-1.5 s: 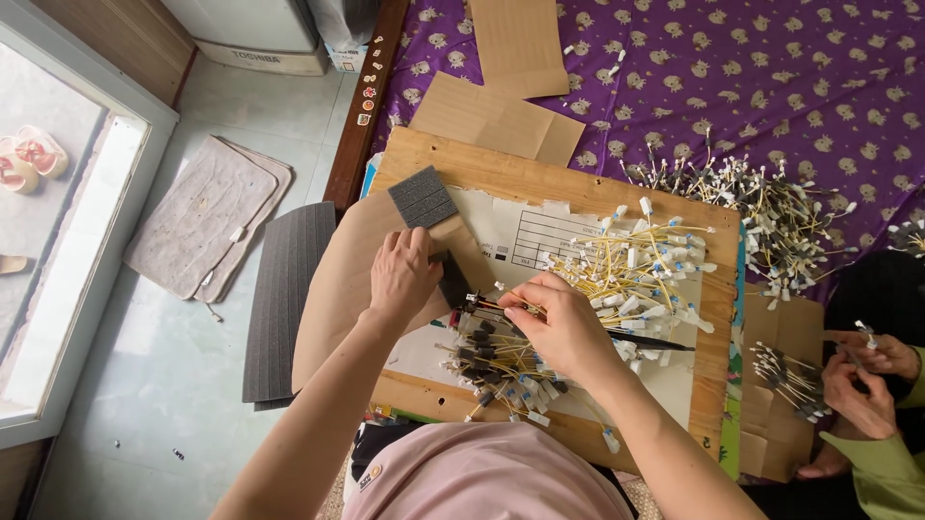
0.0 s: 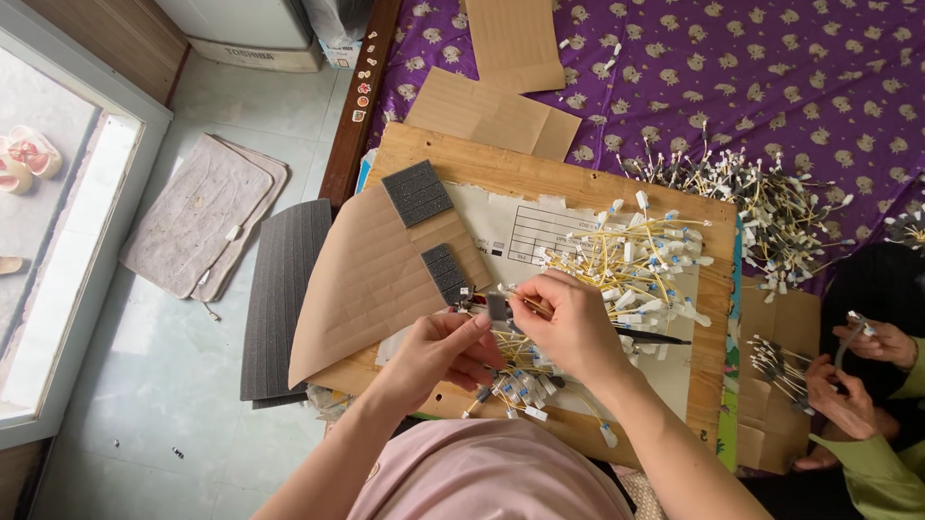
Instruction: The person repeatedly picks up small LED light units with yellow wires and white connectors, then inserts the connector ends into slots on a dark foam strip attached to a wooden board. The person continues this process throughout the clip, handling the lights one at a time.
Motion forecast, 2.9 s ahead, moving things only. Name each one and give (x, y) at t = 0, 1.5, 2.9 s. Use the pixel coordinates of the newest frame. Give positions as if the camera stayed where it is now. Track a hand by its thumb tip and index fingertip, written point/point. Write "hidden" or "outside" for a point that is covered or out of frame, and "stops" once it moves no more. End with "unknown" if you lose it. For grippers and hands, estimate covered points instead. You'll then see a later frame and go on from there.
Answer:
yellow LED wire with white connector: (532, 303) (491, 319) hidden
left hand: (492, 313)/(496, 346) (491, 345)/(492, 320) (436, 281)/(418, 253)
right hand: (515, 300)/(513, 302) (543, 274)/(523, 289) (505, 312)/(496, 294)

